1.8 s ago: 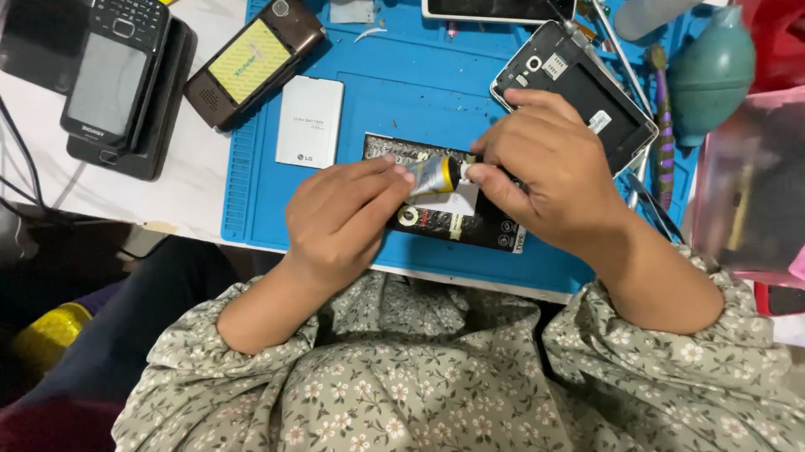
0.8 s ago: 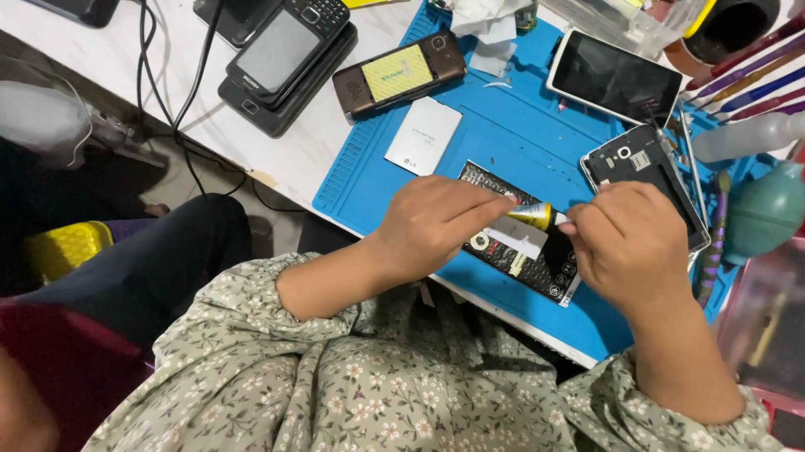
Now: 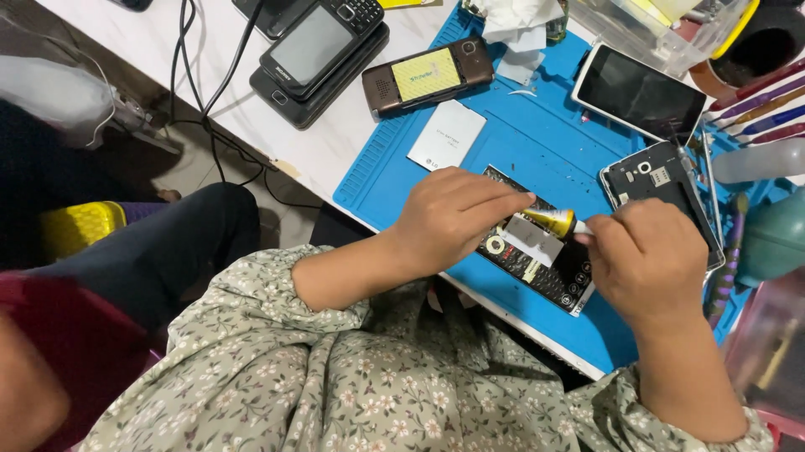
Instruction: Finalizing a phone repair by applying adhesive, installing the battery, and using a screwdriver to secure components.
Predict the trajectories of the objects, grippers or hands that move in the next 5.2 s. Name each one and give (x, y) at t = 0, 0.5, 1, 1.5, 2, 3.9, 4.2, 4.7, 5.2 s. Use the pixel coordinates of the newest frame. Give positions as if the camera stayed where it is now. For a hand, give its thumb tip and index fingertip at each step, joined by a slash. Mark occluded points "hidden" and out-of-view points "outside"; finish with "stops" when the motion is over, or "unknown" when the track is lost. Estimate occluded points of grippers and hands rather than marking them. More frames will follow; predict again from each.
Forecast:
yellow and silver glue tube: (550, 221) (551, 224) (550, 220) (569, 183) hidden hidden hidden hidden hidden
white Oppo smartphone: (642, 95) (642, 95) (642, 95) (642, 95) (642, 95) (704, 185) (680, 188) (660, 196) (526, 193)
brown phone with yellow battery: (428, 75) (428, 75) (428, 75) (428, 75) (428, 75) (428, 75) (442, 75) (412, 107) (474, 117)
left hand: (507, 199)/(532, 199) (507, 202)/(530, 204) (522, 210)/(532, 210) (532, 165)/(543, 167) (616, 57)/(650, 39) unknown
right hand: (580, 223)/(601, 225) (583, 226)/(594, 238) (592, 221)/(582, 249) (607, 222)/(616, 211) (581, 226)/(582, 221) (707, 193)/(703, 172) (703, 199)/(712, 168) (686, 203)/(682, 170) (580, 242)/(596, 211)

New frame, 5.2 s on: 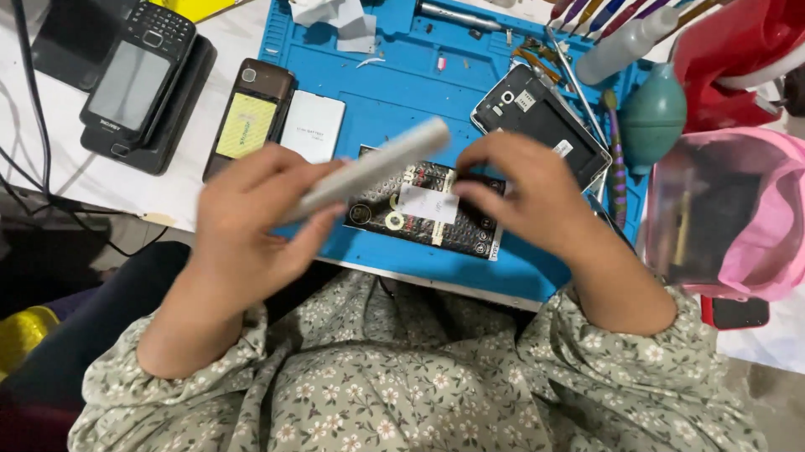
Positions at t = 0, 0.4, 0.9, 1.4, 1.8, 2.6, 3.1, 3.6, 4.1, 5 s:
white Oppo smartphone: (358, 175) (238, 100) (237, 117) stops
silver LG battery: (311, 128) (311, 128) (321, 140) (340, 125) (499, 76) (511, 104) (504, 87) (521, 87) (522, 77) (514, 68)
black backless LG smartphone: (542, 127) (534, 134) (530, 122) (538, 90) (574, 62) (554, 73) (509, 58) (529, 57) (528, 39) (518, 34)
left hand: (338, 197)/(344, 165) (219, 131)/(262, 98) (305, 174)/(327, 111) (336, 123)/(350, 93) (456, 48)/(443, 26) (479, 88)/(459, 68) (477, 87)/(481, 88) (489, 128)/(495, 75) (496, 149)/(493, 75) (491, 132)/(489, 74)
right hand: (459, 196)/(464, 162) (561, 128)/(577, 105) (566, 113)/(573, 94) (584, 90)/(587, 78) (556, 109)/(585, 85) (545, 123)/(589, 71) (494, 150)/(573, 53) (501, 143)/(544, 76) (510, 136)/(574, 52) (504, 141)/(561, 62)

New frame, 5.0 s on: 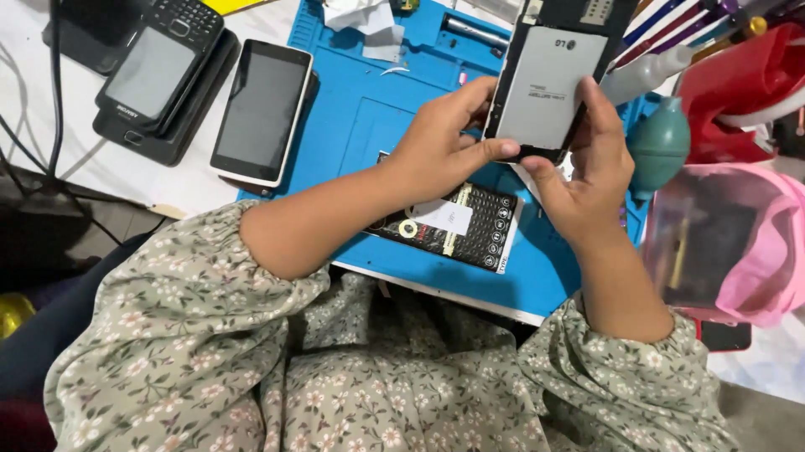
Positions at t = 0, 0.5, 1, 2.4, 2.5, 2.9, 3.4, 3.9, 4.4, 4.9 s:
silver LG battery: (550, 89) (546, 94) (554, 101) (581, 142) (629, 124) (527, 130) (499, 123) (495, 118) (520, 112) (535, 119)
black backless LG smartphone: (560, 58) (556, 65) (565, 76) (560, 99) (543, 87) (514, 63) (515, 61) (507, 76) (528, 85) (546, 94)
left hand: (520, 147)/(521, 92) (514, 161)/(518, 86) (522, 156)/(521, 101) (514, 182)/(534, 123) (505, 166)/(519, 109) (501, 146)/(494, 83) (487, 101)/(487, 72) (492, 86)/(493, 72) (509, 117)/(515, 77) (514, 154)/(507, 82)
right hand: (531, 157)/(593, 87) (538, 160)/(587, 102) (536, 158)/(594, 111) (594, 122)/(598, 120) (607, 134)/(609, 116) (521, 155)/(533, 130) (497, 176)/(529, 129) (482, 198)/(510, 150) (521, 161)/(531, 130) (538, 146)/(623, 78)

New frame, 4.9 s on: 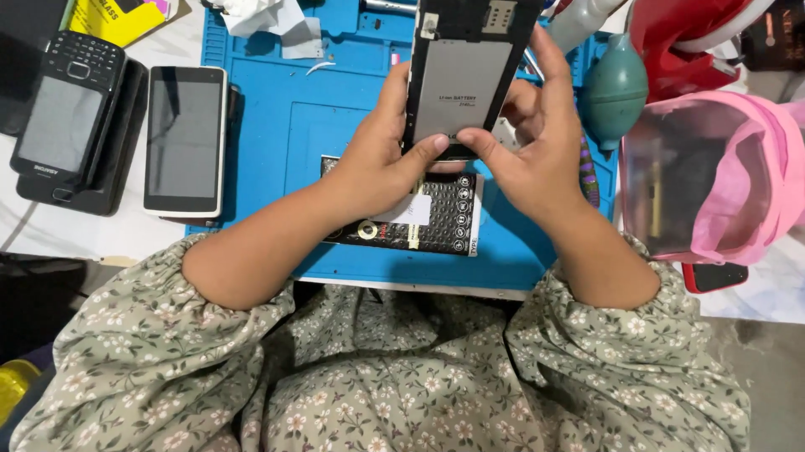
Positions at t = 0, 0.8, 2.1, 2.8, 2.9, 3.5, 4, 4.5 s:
silver LG battery: (460, 94) (370, 72) (425, 138) (419, 134) (423, 136) (427, 146) stops
black backless LG smartphone: (465, 65) (362, 59) (436, 111) (429, 109) (435, 113) (440, 122) (443, 118) (443, 114)
small white plastic button strip: hidden hidden (509, 118) (540, 84) (534, 86) (498, 118) (491, 120) (493, 114)
left hand: (445, 137)/(425, 60) (364, 66)/(353, 41) (446, 123)/(435, 67) (440, 113)/(429, 61) (442, 116)/(432, 67) (451, 128)/(441, 77) (456, 130)/(436, 75) (458, 129)/(428, 75)
right hand: (472, 122)/(542, 31) (533, 106)/(537, 91) (516, 111)/(517, 106) (556, 84)/(568, 77) (543, 89)/(556, 83) (510, 110)/(512, 109) (501, 112)/(499, 114) (497, 107)/(499, 110)

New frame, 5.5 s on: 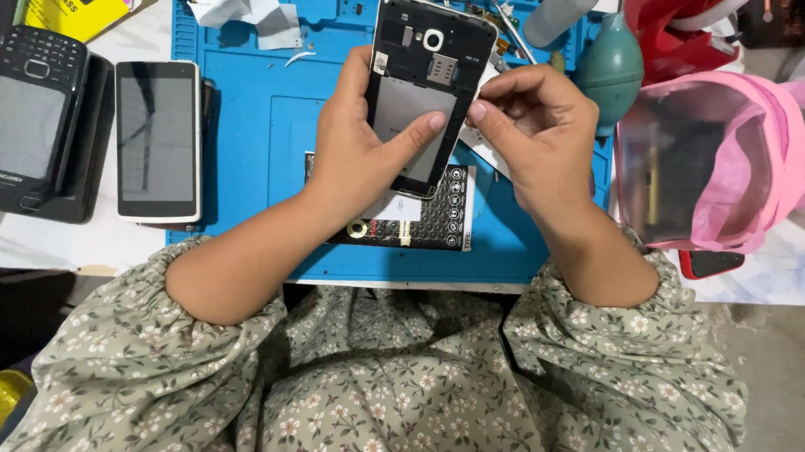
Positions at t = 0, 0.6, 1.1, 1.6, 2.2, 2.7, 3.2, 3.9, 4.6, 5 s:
silver LG battery: (411, 129) (416, 132) (433, 135) hidden hidden (473, 133) (433, 148) (435, 152) (394, 98) (404, 106)
black backless LG smartphone: (424, 98) (432, 101) (443, 104) (459, 101) (470, 90) (498, 92) (446, 112) (451, 127) (392, 71) (402, 79)
left hand: (443, 116)/(403, 60) (443, 128)/(406, 51) (434, 152)/(441, 64) (441, 157)/(446, 64) (447, 141)/(422, 71) (476, 119)/(469, 49) (452, 123)/(436, 63) (451, 119)/(444, 52) (349, 45)/(422, 34) (349, 50)/(420, 40)
right hand: (468, 105)/(485, 94) (476, 110)/(495, 91) (473, 103)/(483, 77) (488, 99)/(506, 91) (516, 69)/(507, 73) (535, 105)/(556, 93) (498, 123)/(512, 104) (527, 95)/(516, 93) (525, 113)/(518, 103) (521, 184)/(509, 178)

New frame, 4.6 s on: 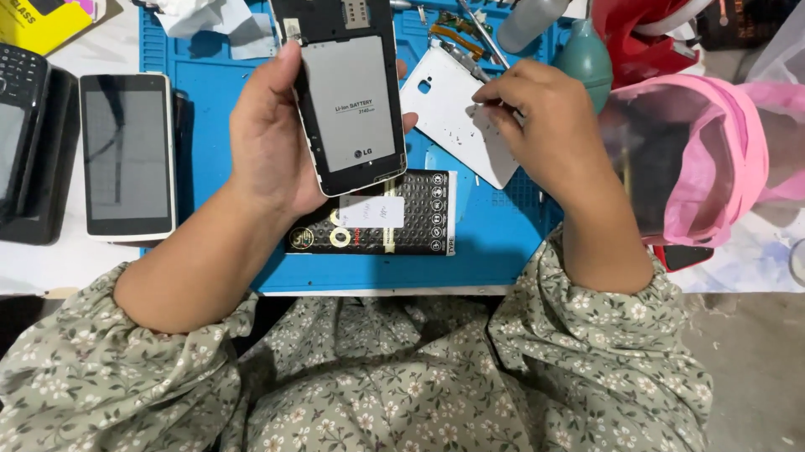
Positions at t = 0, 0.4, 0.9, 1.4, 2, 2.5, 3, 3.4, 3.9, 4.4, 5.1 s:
silver LG battery: (346, 103) (358, 110) (380, 136) hidden hidden (397, 184) (400, 180) (394, 179) hidden hidden hidden
black backless LG smartphone: (341, 75) (353, 83) (386, 106) (410, 149) (403, 158) (398, 153) (400, 153) (398, 141) (405, 134) (386, 108) (413, 125)
left hand: (292, 51)/(371, 38) (295, 55)/(370, 44) (355, 79)/(417, 102) (402, 136)/(437, 94) (401, 142)/(439, 103) (394, 133)/(433, 100) (391, 136)/(435, 96) (391, 131)/(426, 80) (409, 183)/(396, 56) (418, 184)/(344, 47) (432, 193)/(388, 68)
right hand: (486, 114)/(478, 105) (487, 185)/(474, 179) (452, 171)/(453, 178) (449, 114)/(449, 118) (428, 128)/(411, 126) (410, 126)/(401, 123) (428, 122)/(411, 117) (424, 132)/(405, 120) (433, 165)/(418, 146) (424, 155)/(414, 143) (439, 163)/(420, 155)

